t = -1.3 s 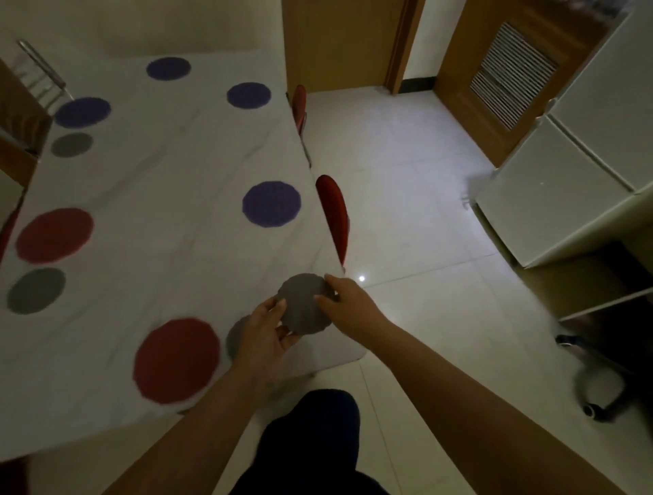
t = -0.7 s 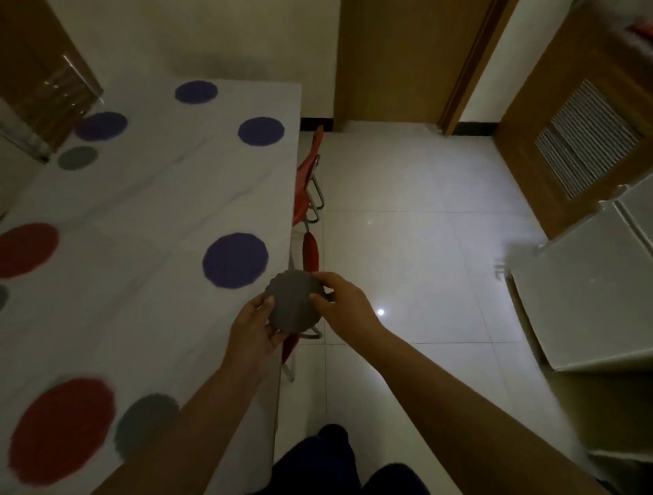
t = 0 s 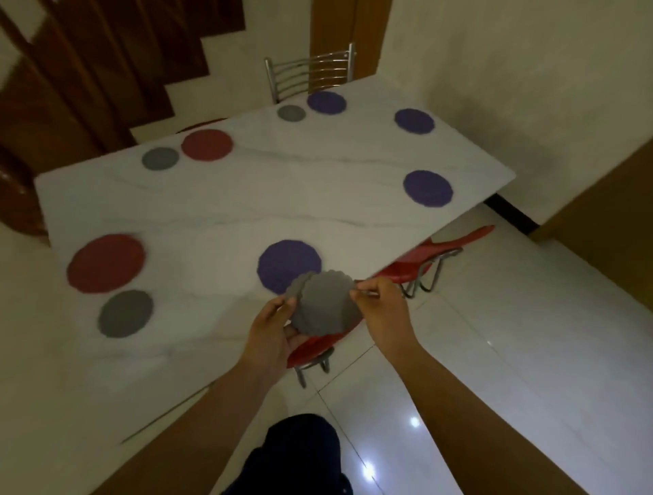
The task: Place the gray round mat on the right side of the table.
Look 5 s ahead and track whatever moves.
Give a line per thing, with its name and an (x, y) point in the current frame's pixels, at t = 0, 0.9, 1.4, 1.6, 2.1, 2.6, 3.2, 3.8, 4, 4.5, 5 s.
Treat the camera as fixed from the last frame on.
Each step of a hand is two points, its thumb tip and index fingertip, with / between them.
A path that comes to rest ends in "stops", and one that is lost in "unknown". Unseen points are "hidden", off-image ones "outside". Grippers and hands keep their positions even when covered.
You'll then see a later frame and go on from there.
gray round scalloped mat: (330, 302) (342, 245) stops
gray round scalloped mat: hidden hidden hidden hidden hidden (478, 157) (461, 173) stops
gray round scalloped mat: (300, 300) (290, 244) (304, 234) (334, 214) (436, 187) (448, 181) (440, 176) (456, 154) (465, 141) (493, 123) (452, 102)
left hand: (296, 298)/(303, 294) (269, 249)/(273, 246) (285, 238)/(291, 236) (315, 214)/(320, 213) (422, 189)/(420, 188) (439, 184)/(438, 183) (429, 179)/(431, 177) (446, 157)/(448, 155) (458, 144)/(457, 143) (500, 124)/(486, 131) (467, 121)/(457, 124)
right hand: (353, 289)/(356, 286) (354, 233)/(357, 232) (360, 217)/(354, 216) (359, 194)/(350, 190) (448, 173)/(444, 168) (482, 153)/(481, 152) (468, 163)/(466, 164) (465, 137)/(460, 139) (471, 129)/(465, 133) (491, 113)/(485, 116) (448, 94)/(449, 92)

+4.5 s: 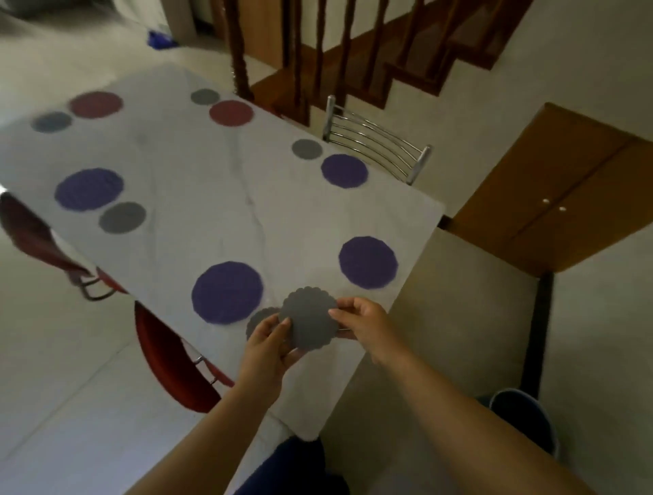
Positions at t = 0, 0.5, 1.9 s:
gray round scalloped mat: (309, 317) (357, 262) (398, 232)
left hand: (288, 318)/(290, 311) (317, 287)/(318, 281) (355, 294)/(351, 290)
right hand: (330, 309)/(329, 306) (372, 254)/(371, 251) (411, 224)/(404, 214)

